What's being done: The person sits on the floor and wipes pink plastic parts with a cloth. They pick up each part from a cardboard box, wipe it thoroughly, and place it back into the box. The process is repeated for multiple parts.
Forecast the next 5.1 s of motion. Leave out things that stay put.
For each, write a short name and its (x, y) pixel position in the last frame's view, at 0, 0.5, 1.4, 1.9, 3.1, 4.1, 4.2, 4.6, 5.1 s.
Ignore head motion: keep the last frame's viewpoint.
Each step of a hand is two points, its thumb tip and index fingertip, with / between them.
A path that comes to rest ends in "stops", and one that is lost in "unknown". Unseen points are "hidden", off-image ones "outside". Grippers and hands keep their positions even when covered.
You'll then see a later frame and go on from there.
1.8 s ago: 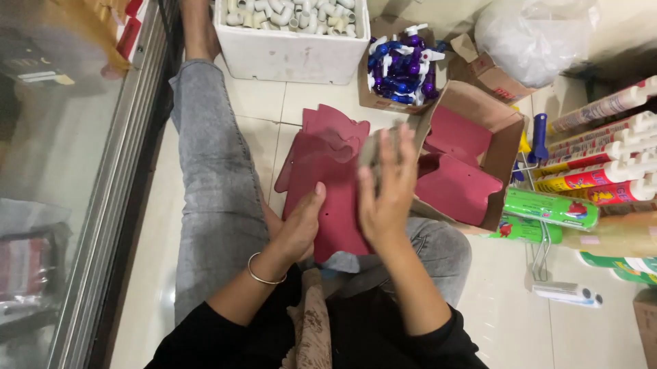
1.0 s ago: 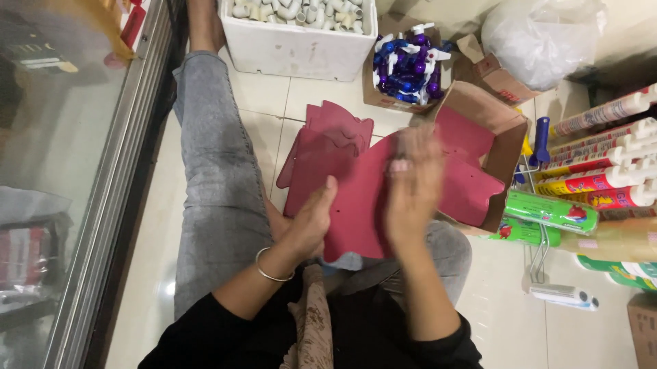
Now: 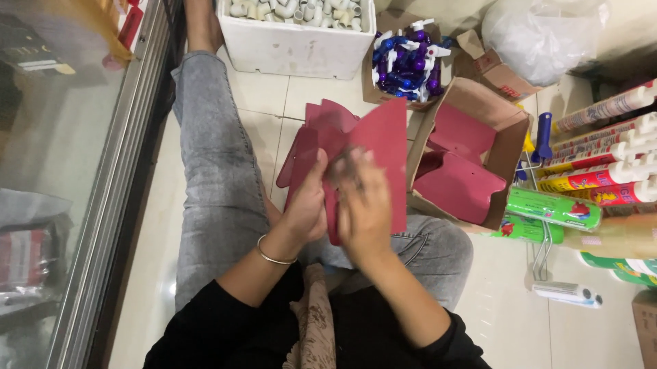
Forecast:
grey-beige cloth: (347, 166) (368, 174) (380, 214) (507, 178) (487, 142) (439, 142) (388, 171) (349, 194) (347, 199)
pink plastic part: (372, 164) (347, 145) (326, 154) (483, 161) (460, 141) (461, 133) stops
pink plastic part: (306, 156) (306, 156) (306, 156) (306, 156) (306, 156) (306, 156) (306, 156) (306, 156) (320, 167)
left hand: (322, 145)/(362, 148) (290, 136)/(320, 134) (265, 143)/(288, 136) (324, 168)/(337, 165) (301, 177)/(309, 175) (295, 180)/(290, 177) (300, 180)/(289, 177) (310, 182)/(300, 180) (315, 181)/(306, 180)
right hand: (342, 189)/(336, 173) (364, 192)/(359, 172) (369, 214)/(391, 190) (523, 172)/(524, 172) (494, 132)/(492, 126) (421, 139)/(429, 144) (381, 163)/(380, 163) (339, 190)/(348, 182) (347, 185)/(361, 183)

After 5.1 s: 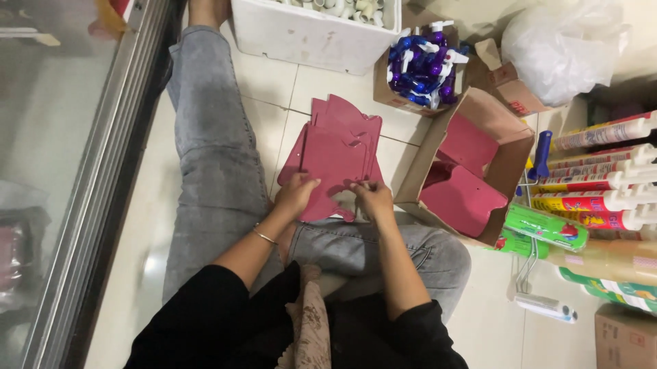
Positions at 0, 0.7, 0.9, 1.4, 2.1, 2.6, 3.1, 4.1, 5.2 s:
grey-beige cloth: (348, 199) (351, 202) (371, 194) (405, 158) (357, 171) (364, 176) (355, 166) (366, 182) (359, 196)
pink plastic part: (333, 169) (332, 169) (332, 173) (362, 203) (388, 203) (395, 199) (400, 211) (413, 204) (403, 167)
left hand: (321, 181)/(309, 176) (326, 186)/(312, 179) (314, 171)/(272, 143) (341, 205)/(341, 192) (347, 231)/(355, 208) (350, 230)/(357, 211) (351, 241)/(365, 208) (337, 174)/(379, 184) (318, 151)/(357, 154)
right hand: (351, 185)/(363, 183) (354, 190)/(359, 185) (371, 186)/(372, 176) (420, 145)/(422, 136) (350, 200)/(346, 178) (349, 203)/(348, 186) (348, 211)/(339, 187) (354, 214)/(347, 197) (357, 223)/(348, 209)

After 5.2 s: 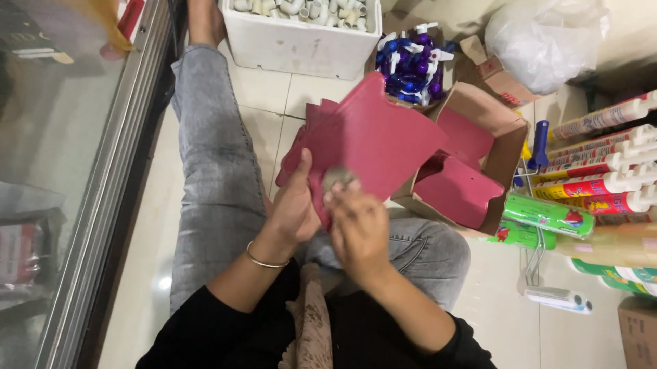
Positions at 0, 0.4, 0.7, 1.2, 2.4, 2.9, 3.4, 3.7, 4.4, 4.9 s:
grey-beige cloth: (339, 182) (402, 152) (446, 181) (354, 226) (365, 150) (448, 164) (361, 167) (388, 159) (332, 176) (348, 176)
pink plastic part: (370, 147) (353, 159) (353, 163) (339, 209) (369, 184) (356, 190) (370, 185) (364, 195) (370, 174) (365, 164)
left hand: (299, 144)/(338, 146) (296, 145)/(333, 146) (294, 145)/(328, 145) (313, 158)/(325, 168) (327, 177)/(332, 185) (315, 174)/(320, 180) (340, 175)/(353, 177) (334, 184)/(339, 192) (307, 157)/(356, 165) (319, 145)/(357, 164)
right hand: (339, 209)/(328, 195) (402, 179)/(394, 165) (462, 161)/(448, 158) (369, 263)/(351, 248) (354, 178)/(355, 154) (471, 151)/(456, 146) (338, 195)/(347, 165) (376, 175)/(377, 149) (322, 200)/(315, 183) (343, 194)/(336, 177)

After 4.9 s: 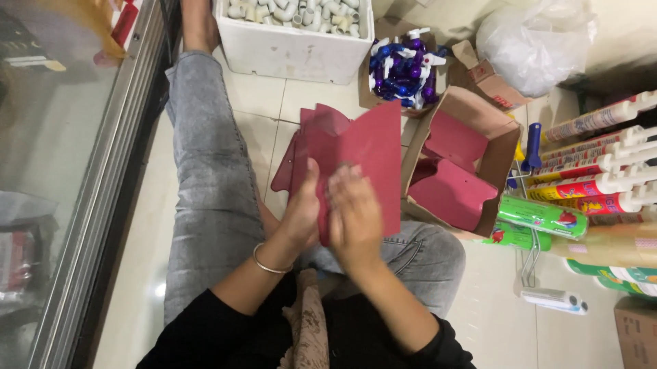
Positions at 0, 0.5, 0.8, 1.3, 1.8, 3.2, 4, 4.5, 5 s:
grey-beige cloth: (343, 179) (317, 207) (375, 199) (347, 224) hidden (475, 170) (459, 168) (458, 160) (362, 198)
pink plastic part: (359, 167) (338, 144) (317, 143) (352, 160) (446, 179) (465, 133) (454, 140) stops
left hand: (313, 149)/(352, 168) (276, 142)/(310, 144) (253, 138)/(292, 132) (333, 181)/(323, 160) (450, 228)/(462, 184) (297, 167)/(293, 160) (301, 168)/(296, 161) (300, 172)/(293, 164) (305, 191)/(288, 184)
right hand: (338, 197)/(331, 180) (312, 227)/(305, 212) (375, 212)/(370, 195) (329, 233)/(344, 200) (399, 210)/(399, 200) (461, 156)/(469, 167) (453, 166)/(464, 166) (461, 155)/(463, 160) (356, 196)/(358, 195)

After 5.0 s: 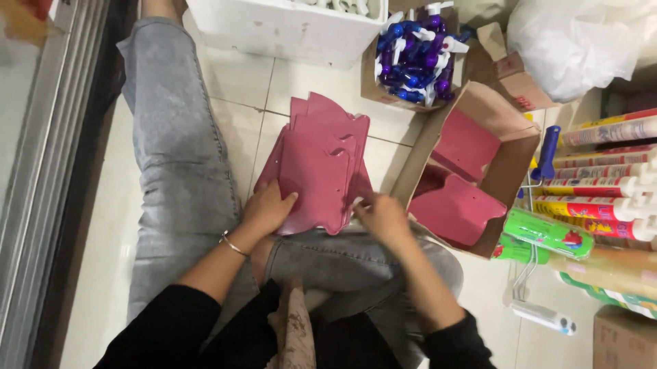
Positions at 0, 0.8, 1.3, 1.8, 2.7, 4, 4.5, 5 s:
grey-beige cloth: (359, 208) (345, 214) (400, 213) (337, 198) (315, 219) (316, 243) (298, 249) (435, 218)
pink plastic part: (312, 182) (309, 188) (305, 298) (346, 281) (348, 241) (345, 239) (347, 214) (327, 223)
left hand: (295, 194)/(277, 182) (301, 191)/(289, 187) (318, 255)/(292, 248) (318, 218)/(316, 206) (290, 201)/(296, 189) (267, 188)/(314, 203) (269, 179)/(307, 183) (245, 183)/(285, 179)
right hand: (353, 207)/(355, 203) (342, 209)/(351, 203) (391, 210)/(383, 189) (327, 221)/(330, 193) (299, 253)/(297, 231) (317, 269)/(303, 254) (287, 283)/(278, 262) (458, 208)/(442, 193)

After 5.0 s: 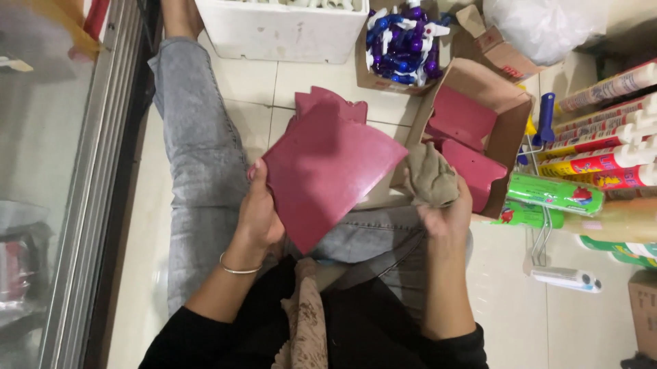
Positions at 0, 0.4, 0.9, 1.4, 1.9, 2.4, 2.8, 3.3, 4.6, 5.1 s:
grey-beige cloth: (432, 176) (411, 198) (359, 231) (323, 190) (336, 199) (326, 196) (346, 164) (355, 148) (346, 182) (388, 180)
pink plastic part: (328, 174) (349, 173) (320, 198) (333, 178) (338, 200) (338, 189) (339, 193) (342, 199) (314, 143) (301, 132)
left hand: (258, 157)/(292, 155) (289, 155)/(307, 164) (298, 176)/(307, 181) (306, 163)/(327, 160) (311, 167)/(342, 180) (312, 158)/(343, 174) (320, 160)/(337, 168) (319, 168)/(328, 175) (270, 137)/(303, 131) (242, 129)/(277, 120)
right hand: (451, 163)/(435, 152) (399, 189)/(405, 169) (355, 258)/(349, 230) (354, 182)/(354, 155) (329, 210)/(333, 180) (318, 211)/(323, 167) (340, 182)/(355, 145) (350, 163)/(358, 130) (348, 202)/(342, 178) (390, 187)/(382, 171)

